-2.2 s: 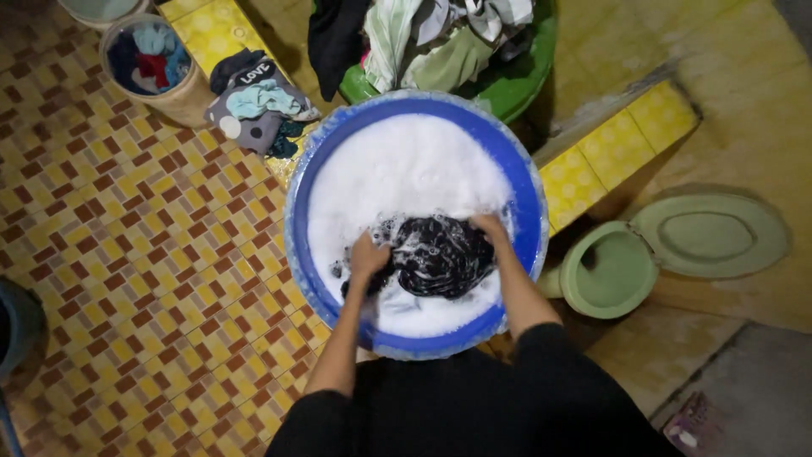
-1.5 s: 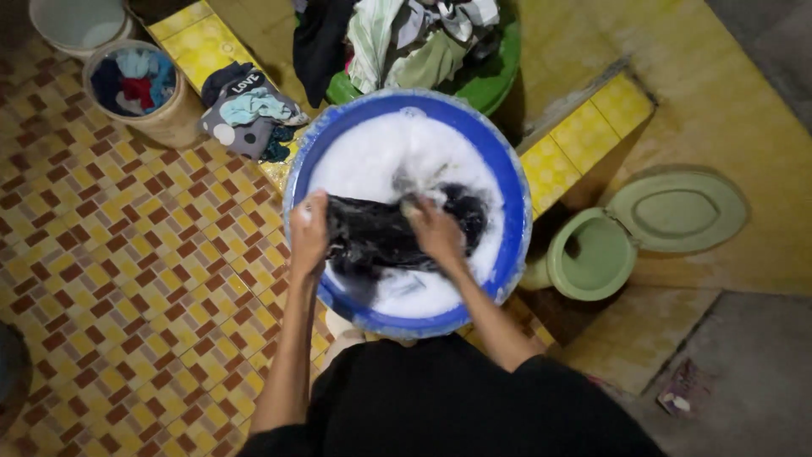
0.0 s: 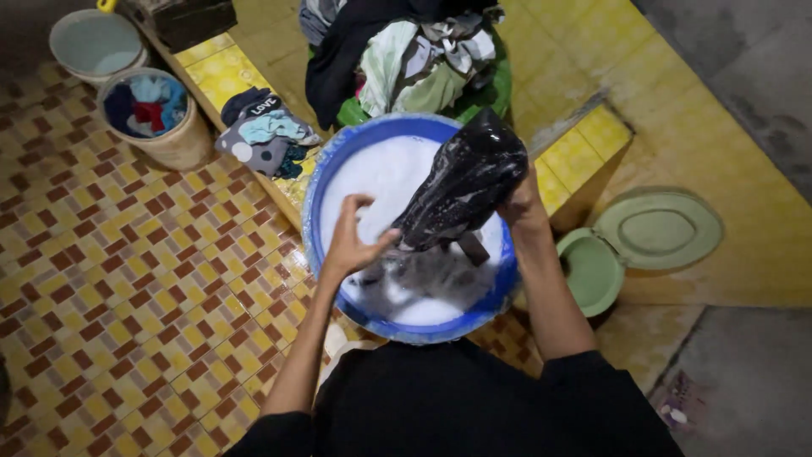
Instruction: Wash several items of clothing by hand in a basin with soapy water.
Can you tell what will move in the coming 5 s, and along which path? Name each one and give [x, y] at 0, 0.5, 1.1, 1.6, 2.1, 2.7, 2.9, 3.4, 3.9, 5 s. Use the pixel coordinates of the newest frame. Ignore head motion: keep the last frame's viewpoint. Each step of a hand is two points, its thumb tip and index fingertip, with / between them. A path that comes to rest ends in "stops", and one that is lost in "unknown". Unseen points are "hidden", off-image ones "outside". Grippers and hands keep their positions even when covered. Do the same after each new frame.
black garment: [467, 180] [465, 192] [464, 183] [435, 206] [437, 244] [416, 238] [408, 233] [427, 236] [421, 241] [430, 239]
left hand: [396, 234]/[372, 202] [439, 205]/[449, 180] [466, 225]/[454, 161] [429, 192]/[429, 170] [441, 217]/[440, 204] [428, 227]/[416, 215] [414, 219]/[396, 213] [421, 202]/[426, 197] [438, 229]/[432, 231] [436, 210]/[428, 219]
right hand: [500, 164]/[485, 142] [468, 202]/[469, 171] [469, 184]/[482, 147] [476, 211]/[461, 207] [453, 240]/[425, 235] [403, 264]/[404, 246] [402, 251]/[407, 236] [419, 260]/[412, 263] [405, 272]/[405, 273] [431, 250]/[438, 237]

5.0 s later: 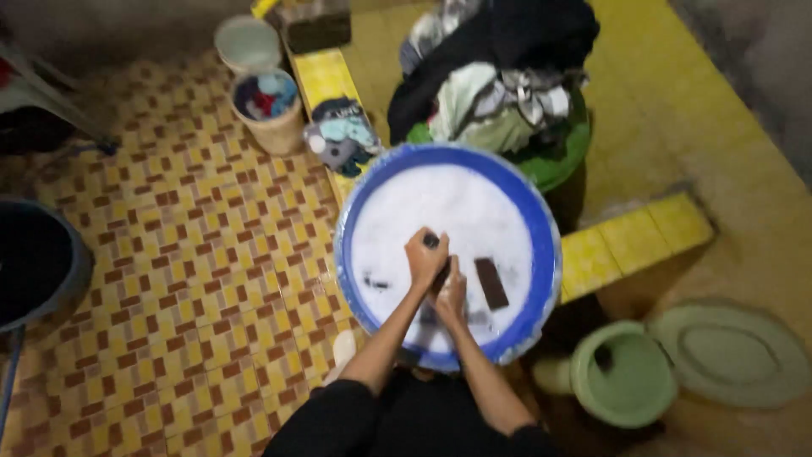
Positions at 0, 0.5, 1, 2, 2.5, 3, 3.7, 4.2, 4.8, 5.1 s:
black garment: [436, 260] [415, 262] [380, 208] [315, 85] [326, 91] stops
maroon garment: hidden hidden hidden hidden hidden hidden [393, 230] [424, 206] [436, 224] [417, 220]
left hand: [443, 231]/[434, 238] [416, 250]/[414, 248] [370, 202]/[359, 180] [318, 114]/[310, 81] [381, 250]/[390, 216] [367, 251]/[371, 249] [405, 176]/[412, 187] [409, 195]/[400, 163] [414, 225]/[426, 215] [412, 219]/[421, 213]
right hand: [429, 268]/[441, 259] [439, 268]/[438, 259] [389, 209]/[399, 191] [346, 98]/[354, 79] [424, 243]/[438, 240] [414, 227]/[410, 223] [401, 239]/[416, 212] [439, 213]/[439, 194] [452, 199]/[444, 207] [428, 222]/[446, 210]

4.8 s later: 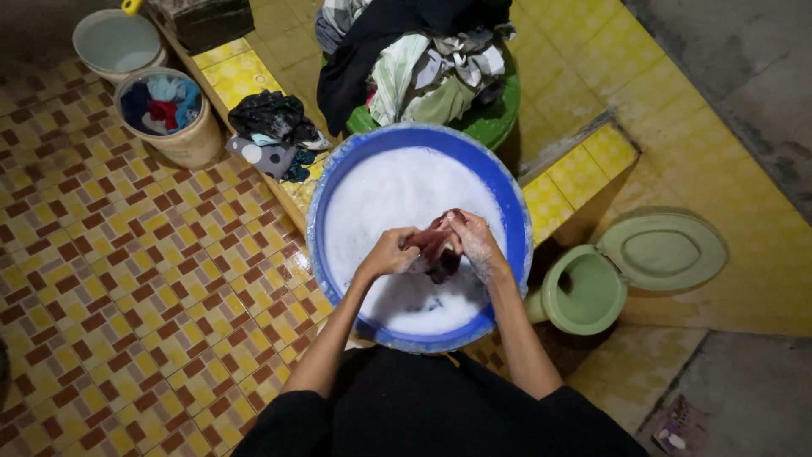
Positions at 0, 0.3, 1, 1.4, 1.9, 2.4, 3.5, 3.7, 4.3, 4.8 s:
maroon garment: [438, 244] [416, 244] [414, 246] [436, 249] [433, 236] [397, 254] [403, 270] [403, 267] [394, 273] [381, 273]
brown-backed scrub brush: hidden hidden hidden hidden hidden hidden [474, 224] [471, 237] [415, 254] [389, 258]
left hand: [415, 250]/[423, 235] [411, 244]/[416, 234] [375, 236]/[362, 227] [421, 255]/[433, 226] [400, 272]/[398, 267] [381, 233]/[382, 230] [394, 262]/[391, 260] [389, 270]/[387, 268] [373, 265]/[381, 258] [369, 260]/[384, 257]
right hand: [450, 215]/[442, 225] [429, 244]/[442, 224] [440, 220]/[438, 222] [439, 228]/[439, 233] [452, 213]/[445, 217] [421, 251]/[421, 250] [475, 225]/[476, 223] [457, 239]/[474, 235] [409, 256]/[409, 243] [385, 262]/[389, 241]

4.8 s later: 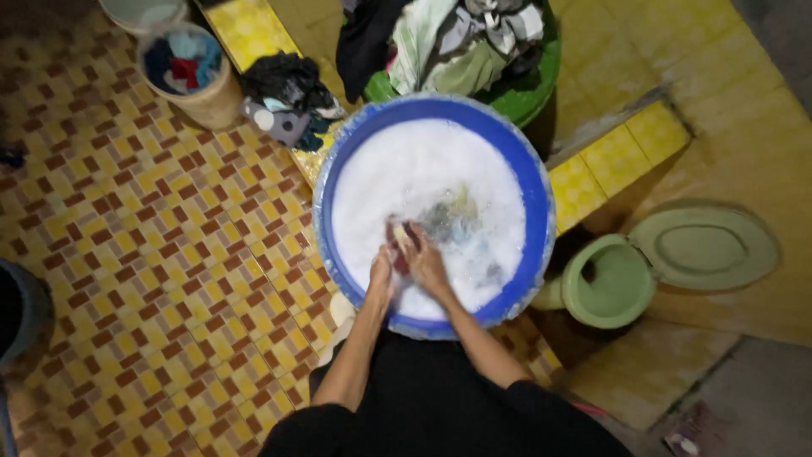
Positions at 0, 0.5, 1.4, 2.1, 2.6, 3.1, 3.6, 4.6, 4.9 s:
maroon garment: [398, 251] [426, 248] [432, 254] [404, 236] [427, 255] [401, 236] [434, 263] [416, 244] [384, 251]
brown-backed scrub brush: [406, 237] [460, 232] [484, 247] [454, 223] [396, 232] [430, 232] [469, 220] [491, 228] [474, 234]
left hand: [386, 238]/[402, 235] [411, 231]/[426, 229] [398, 259]/[387, 248] [392, 226]/[399, 222] [382, 239]/[383, 245] [399, 230]/[404, 232] [430, 248]/[434, 247] [372, 237]/[372, 216] [412, 242]/[418, 231]
right hand: [402, 242]/[406, 220] [437, 251]/[442, 229] [471, 258]/[497, 248] [453, 220]/[463, 207] [398, 234]/[405, 213] [408, 246]/[415, 231] [450, 246]/[456, 222] [476, 229]/[493, 233] [464, 234]/[472, 234]

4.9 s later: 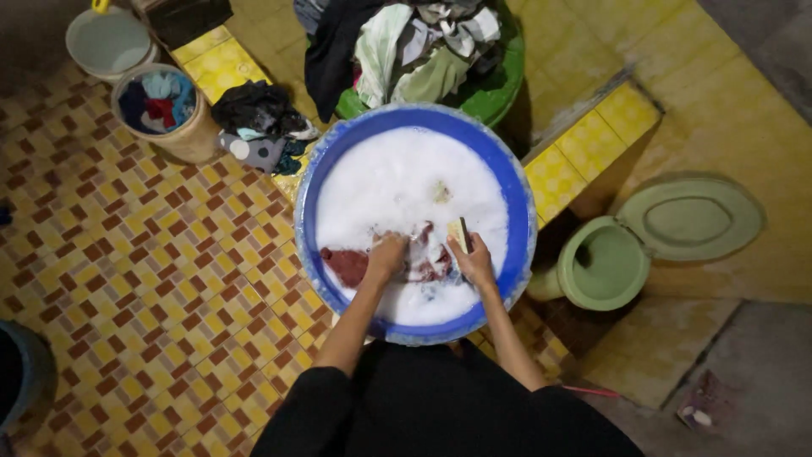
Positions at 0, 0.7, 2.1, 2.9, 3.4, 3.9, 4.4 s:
maroon garment: [374, 263] [391, 244] [443, 228] [409, 219] [416, 239] [414, 240] [412, 251]
left hand: [401, 251]/[405, 239] [390, 246]/[389, 242] [434, 250]/[433, 201] [408, 227]/[409, 190] [416, 212]/[407, 204] [426, 217]/[422, 230] [410, 212]/[412, 236]
right hand: [449, 237]/[458, 237] [433, 243]/[451, 227] [433, 219]/[442, 215] [449, 223]/[431, 226] [449, 213]/[405, 225] [399, 259]/[400, 247] [401, 252]/[409, 257]

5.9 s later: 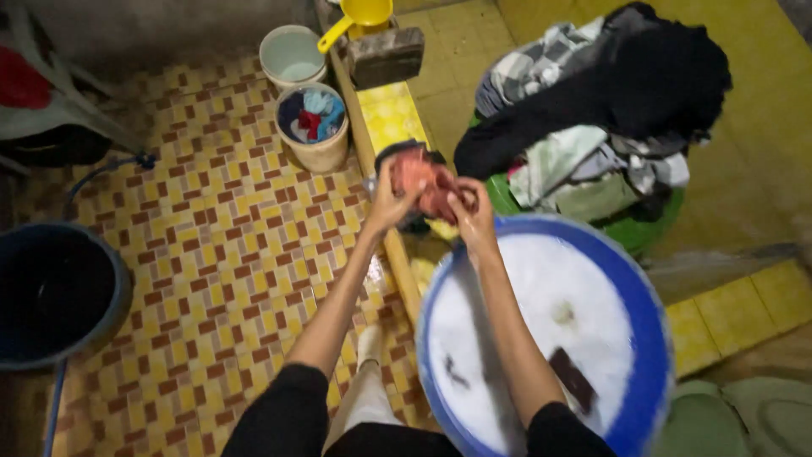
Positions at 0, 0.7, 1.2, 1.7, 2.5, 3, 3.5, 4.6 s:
maroon garment: [425, 183] [406, 132] stops
navy blue garment: hidden hidden hidden hidden [580, 374] [542, 349] [549, 369] [492, 363]
left hand: [423, 185]/[406, 158] [394, 148]/[383, 128] [492, 271]/[493, 254] [469, 322]/[471, 318] [551, 361]/[539, 344] [554, 327]/[547, 315] [509, 359]/[477, 345] [485, 340]/[488, 342]
right hand: [449, 196]/[454, 186] [407, 150]/[408, 143] [522, 242]/[531, 242] [493, 316]/[500, 306] [614, 366]/[628, 376] [554, 382]/[572, 367] [589, 399]/[601, 400] [515, 369]/[515, 372]

